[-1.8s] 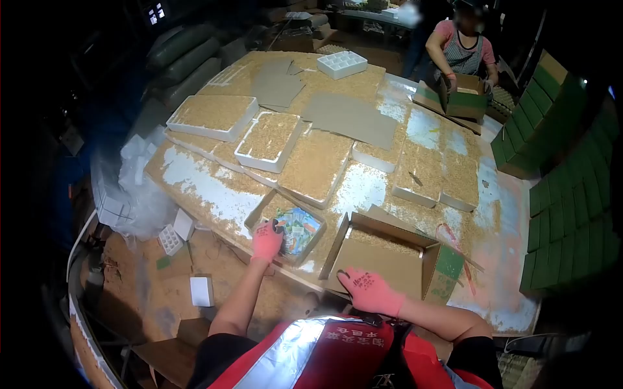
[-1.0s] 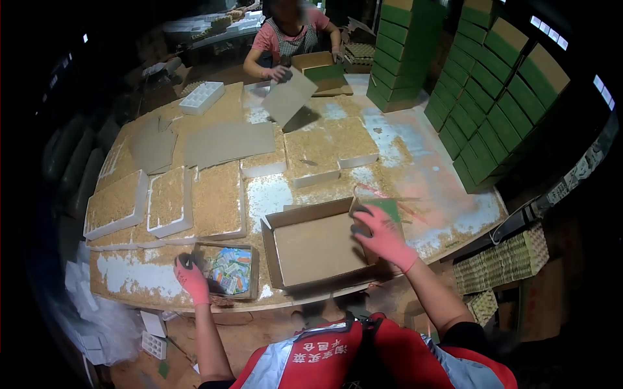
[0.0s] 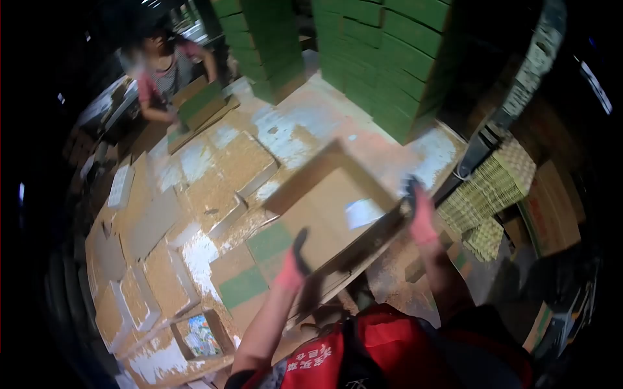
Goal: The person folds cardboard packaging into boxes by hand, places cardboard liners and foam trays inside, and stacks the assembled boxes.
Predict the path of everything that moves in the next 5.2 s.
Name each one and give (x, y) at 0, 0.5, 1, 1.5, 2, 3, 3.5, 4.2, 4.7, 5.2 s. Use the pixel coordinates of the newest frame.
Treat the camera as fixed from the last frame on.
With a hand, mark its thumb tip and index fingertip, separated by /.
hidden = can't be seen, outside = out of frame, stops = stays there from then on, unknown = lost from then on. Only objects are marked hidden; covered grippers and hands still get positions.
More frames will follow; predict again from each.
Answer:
green and brown cardboard box: (336, 216) (387, 188) stops
green and brown cardboard box: (251, 272) (264, 273) (187, 330) (200, 309) (216, 316) (213, 284) (230, 276) (231, 282) (224, 294) (210, 286)
cardboard liner sheet: (333, 214) (391, 189) stops
foam tray filled with husks: (245, 165) (245, 165) (245, 165) (245, 165) (245, 165) (245, 165) (245, 165) (222, 211) (221, 293) (222, 291)
small colorful printed card: (362, 213) (409, 185) stops
left hand: (306, 232)/(320, 230) (237, 260)/(233, 255) (231, 312)/(218, 295) (218, 329)/(220, 327) (231, 283)/(220, 267) (235, 314)/(235, 308) (205, 281)/(204, 275) (203, 275)/(206, 271) (198, 286)/(202, 281) (197, 287)/(196, 282)
right hand: (394, 188)/(394, 172) (315, 301)/(300, 275) (262, 293)/(251, 275) (222, 214)/(200, 201) (249, 272)/(241, 259) (239, 308)/(218, 300) (246, 156)/(257, 145) (257, 180)/(256, 176) (231, 272)/(222, 262) (160, 267)/(162, 260)

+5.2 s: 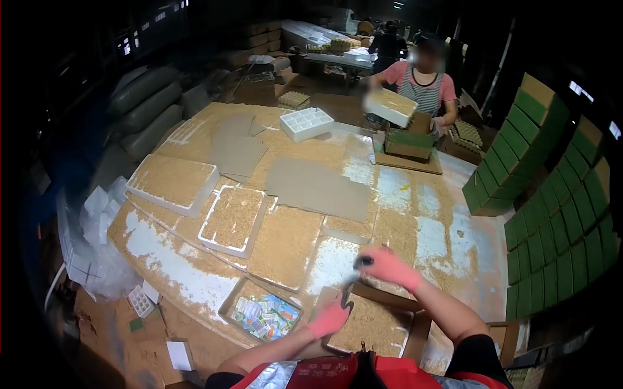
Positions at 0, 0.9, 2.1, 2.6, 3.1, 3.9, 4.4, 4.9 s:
green and brown cardboard box: (378, 323) (347, 337) (407, 330) (506, 333) (505, 340) stops
green and brown cardboard box: (334, 347) (334, 347) (334, 347) (334, 347) (373, 355) (417, 359) hidden hidden
cardboard liner sheet: hidden (377, 319) (422, 336) (520, 328) (510, 343) stops
small colorful printed card: hidden (246, 305) hidden hidden hidden hidden (502, 351) (502, 351)
left hand: (350, 305)/(343, 295) (248, 306)/(241, 298) (375, 324)/(384, 328) (501, 340)/(502, 350) (489, 369)/(482, 375) outside unknown
right hand: (358, 270)/(356, 262) (389, 348)/(376, 336) (442, 342)/(448, 327) (486, 363)/(488, 358) (482, 377)/(502, 361) (395, 370)/(416, 363) unknown

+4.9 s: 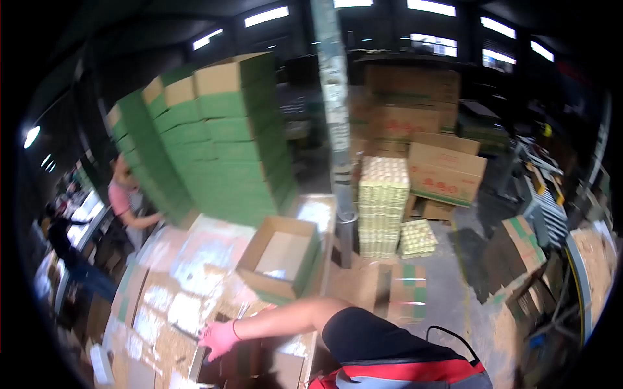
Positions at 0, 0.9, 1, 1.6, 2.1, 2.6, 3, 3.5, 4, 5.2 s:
foam tray filled with husks: (176, 350) (176, 350) (176, 350) (176, 350) (176, 350) (173, 354) (197, 386) outside outside hidden

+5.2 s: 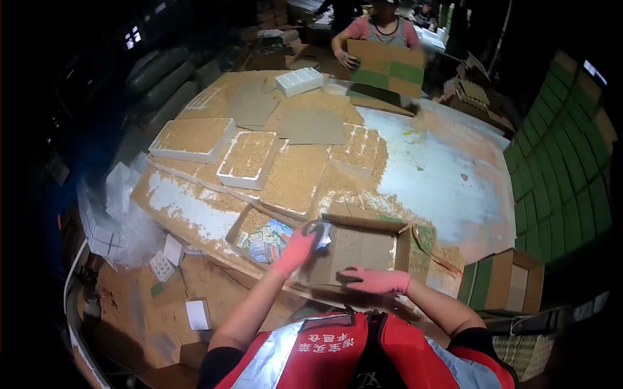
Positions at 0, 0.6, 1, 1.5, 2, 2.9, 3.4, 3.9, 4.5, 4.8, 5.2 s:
green and brown cardboard box: (358, 257) (358, 257) (352, 251) (448, 248) (539, 277) (530, 276) stops
green and brown cardboard box: (422, 251) (422, 251) (422, 251) (422, 251) (422, 251) (418, 272) hidden hidden (359, 266) (369, 262) (356, 246)
cardboard liner sheet: (356, 257) (353, 258) (346, 254) (452, 274) (546, 279) (536, 279) stops
small colorful printed card: (321, 236) (325, 248) (345, 254) hidden hidden hidden hidden hidden hidden hidden hidden
left hand: (316, 229)/(321, 225) (315, 235)/(308, 206) (325, 257)/(323, 245) (419, 255)/(430, 257) (529, 275)/(526, 287) (426, 299)/(445, 278) unknown
right hand: (350, 287)/(346, 269) (361, 258)/(361, 246) (378, 262)/(386, 255) (523, 270)/(535, 262) (534, 323)/(541, 314) (388, 303)/(411, 281) unknown

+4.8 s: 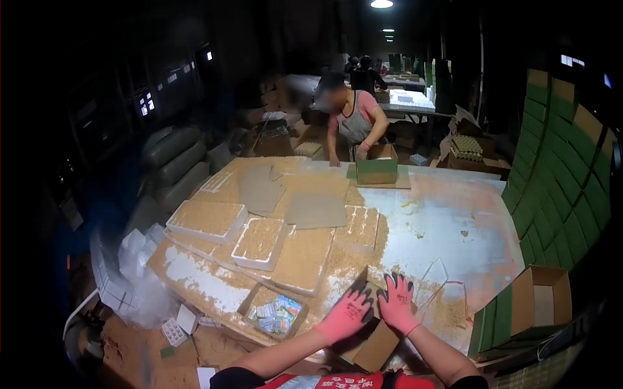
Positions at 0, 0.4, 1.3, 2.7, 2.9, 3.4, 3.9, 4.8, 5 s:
green and brown cardboard box: (370, 326) (357, 314) (350, 320) (355, 315) (352, 319) (349, 328) (349, 328) (353, 317) (351, 316)
cardboard liner sheet: hidden hidden hidden (320, 198) (320, 198) (322, 207) (333, 291) (352, 315) (349, 315)
foam tray filled with husks: (356, 229) (356, 229) (356, 229) (349, 320) (349, 321) (337, 323) hidden hidden hidden
small colorful printed card: hidden hidden hidden hidden hidden (272, 310) (274, 317) (345, 313) (349, 320)
left hand: (365, 318)/(364, 299) (337, 318)/(332, 294) (314, 314)/(314, 302) (312, 306)/(312, 299) (302, 304)/(297, 296) (276, 316)/(274, 312) (274, 322)/(271, 315) (308, 314)/(309, 304) (325, 316)/(322, 306)
right hand: (383, 295)/(389, 279) (405, 311)/(412, 303) (385, 272)/(386, 266) (369, 310)/(365, 304) (349, 305)/(347, 301) (339, 210)/(343, 212) (364, 320)/(355, 316) (390, 317)/(393, 308) (371, 322)/(384, 313)

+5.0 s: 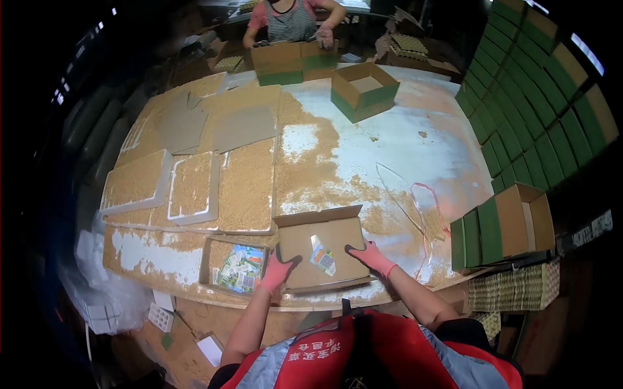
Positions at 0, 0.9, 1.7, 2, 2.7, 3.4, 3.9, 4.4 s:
green and brown cardboard box: (321, 249) (546, 204) hidden hidden (537, 199) stops
cardboard liner sheet: (322, 253) hidden hidden hidden hidden hidden hidden (530, 197)
strapped bundle of flat cartons: hidden (455, 335) (455, 335) (451, 333) (471, 341) (428, 342) (373, 267) (444, 253)
left hand: (294, 260)/(286, 247) (532, 208)/(531, 218) (460, 329)/(461, 324) (426, 333)/(427, 331) (422, 341)/(420, 337) (333, 350)/(347, 335) (290, 295)/(290, 281) unknown
right hand: (348, 254)/(359, 238) (540, 255)/(543, 244) (452, 332)/(451, 333) (455, 332)/(456, 332) (455, 342)/(452, 346) (511, 388)/(497, 382) (410, 303)/(407, 292) unknown

